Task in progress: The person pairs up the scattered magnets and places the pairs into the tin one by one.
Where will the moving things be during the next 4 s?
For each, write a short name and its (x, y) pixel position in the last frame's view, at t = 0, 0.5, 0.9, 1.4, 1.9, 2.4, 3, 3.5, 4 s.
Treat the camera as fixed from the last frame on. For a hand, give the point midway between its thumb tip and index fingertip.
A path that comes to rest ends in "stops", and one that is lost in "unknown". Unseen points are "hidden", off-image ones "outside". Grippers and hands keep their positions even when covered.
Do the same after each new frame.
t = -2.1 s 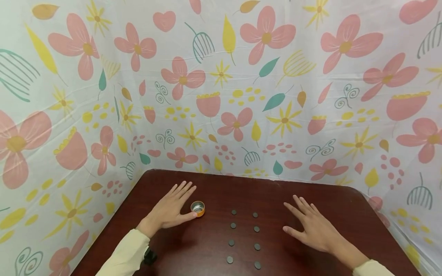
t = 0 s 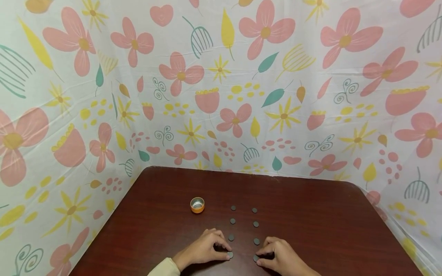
dark grey disc magnet: (230, 255) (239, 254) (242, 255) stops
dark grey disc magnet: (256, 258) (251, 258) (248, 257) stops
left hand: (239, 254) (248, 255) (250, 256) (248, 252) (216, 204) (206, 203) stops
right hand: (262, 259) (257, 258) (254, 258) (254, 257) (254, 251) (248, 257) (247, 259) (247, 257) (249, 256)

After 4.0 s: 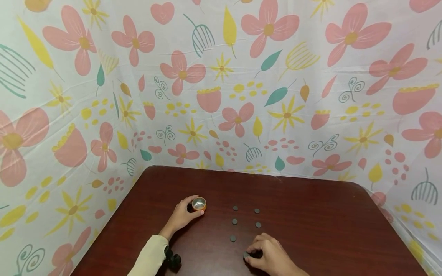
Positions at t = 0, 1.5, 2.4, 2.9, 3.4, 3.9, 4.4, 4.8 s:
dark grey disc magnet: (246, 255) (246, 256) (244, 239) (236, 224) (218, 207) (204, 201) (198, 201) hidden
dark grey disc magnet: (247, 256) (247, 257) (246, 239) (238, 224) (220, 207) (205, 201) (200, 201) hidden
right hand: (252, 257) (252, 259) (251, 242) (243, 226) (225, 209) (212, 202) (207, 202) (207, 204)

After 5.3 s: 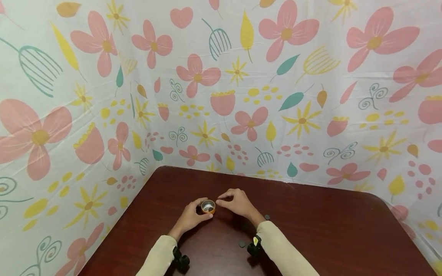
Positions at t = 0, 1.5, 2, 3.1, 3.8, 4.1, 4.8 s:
dark grey disc magnet: (242, 245) (242, 245) (242, 245) (246, 246) (254, 247) stops
dark grey disc magnet: hidden (270, 250) (269, 250) (265, 249) (258, 248) stops
left hand: (217, 206) (247, 232) (250, 243) (254, 245) (260, 247) (260, 247) (231, 208)
right hand: (224, 201) (281, 244) (277, 251) (271, 251) (264, 250) (264, 250) (262, 245)

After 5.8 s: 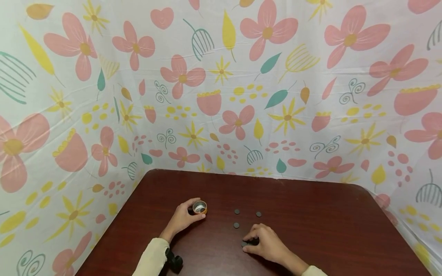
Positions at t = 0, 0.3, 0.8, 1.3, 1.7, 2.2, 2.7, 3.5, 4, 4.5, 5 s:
dark grey disc magnet: (244, 244) (244, 244) (245, 243) (246, 242) (246, 243) (247, 240) (247, 241) (236, 224) (216, 208) (203, 203) (200, 205)
dark grey disc magnet: (248, 244) (247, 244) (247, 243) (248, 242) (248, 243) (248, 241) (249, 241) (237, 224) (218, 208) (205, 203) (202, 205)
right hand: (248, 246) (249, 246) (250, 245) (252, 245) (252, 244) (253, 242) (253, 243) (242, 225) (223, 209) (210, 204) (208, 206)

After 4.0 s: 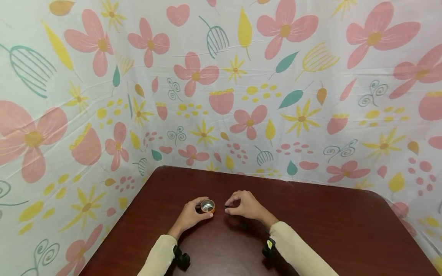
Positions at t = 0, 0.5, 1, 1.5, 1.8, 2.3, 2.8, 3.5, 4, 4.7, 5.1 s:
dark grey disc magnet: (225, 208) (212, 203) (209, 204) hidden hidden hidden hidden hidden hidden hidden hidden
dark grey disc magnet: (227, 208) (213, 203) (210, 204) hidden hidden hidden hidden hidden hidden hidden hidden
left hand: (218, 206) (218, 206) (218, 206) (217, 206) (217, 204) (230, 202) (249, 220) (251, 224) (252, 226) (256, 229) (259, 229)
right hand: (232, 209) (219, 204) (216, 206) (220, 202) (236, 201) (271, 212) (278, 228) (276, 228) (274, 231) (273, 232) (269, 231)

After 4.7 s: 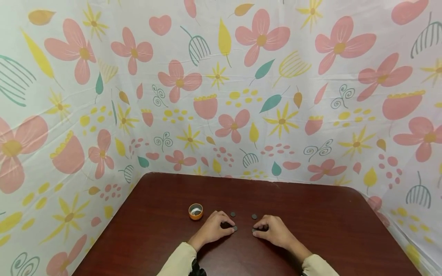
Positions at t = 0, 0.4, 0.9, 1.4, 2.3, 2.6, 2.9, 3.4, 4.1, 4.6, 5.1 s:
dark grey disc magnet: (235, 228) (238, 228) (241, 229) (241, 229) (240, 227) (240, 228) (240, 228) (240, 225) (241, 223) (239, 222) (230, 212)
dark grey disc magnet: (253, 230) (249, 229) (245, 229) (245, 229) (244, 228) (243, 228) (242, 228) (242, 225) (242, 223) (241, 222) (231, 212)
left hand: (242, 228) (246, 229) (248, 229) (249, 228) (204, 204) (206, 206) (206, 206) (206, 209) stops
right hand: (259, 231) (255, 230) (251, 229) (250, 229) (246, 229) (246, 230) (246, 229) (247, 228) (248, 226) (245, 224) (237, 216)

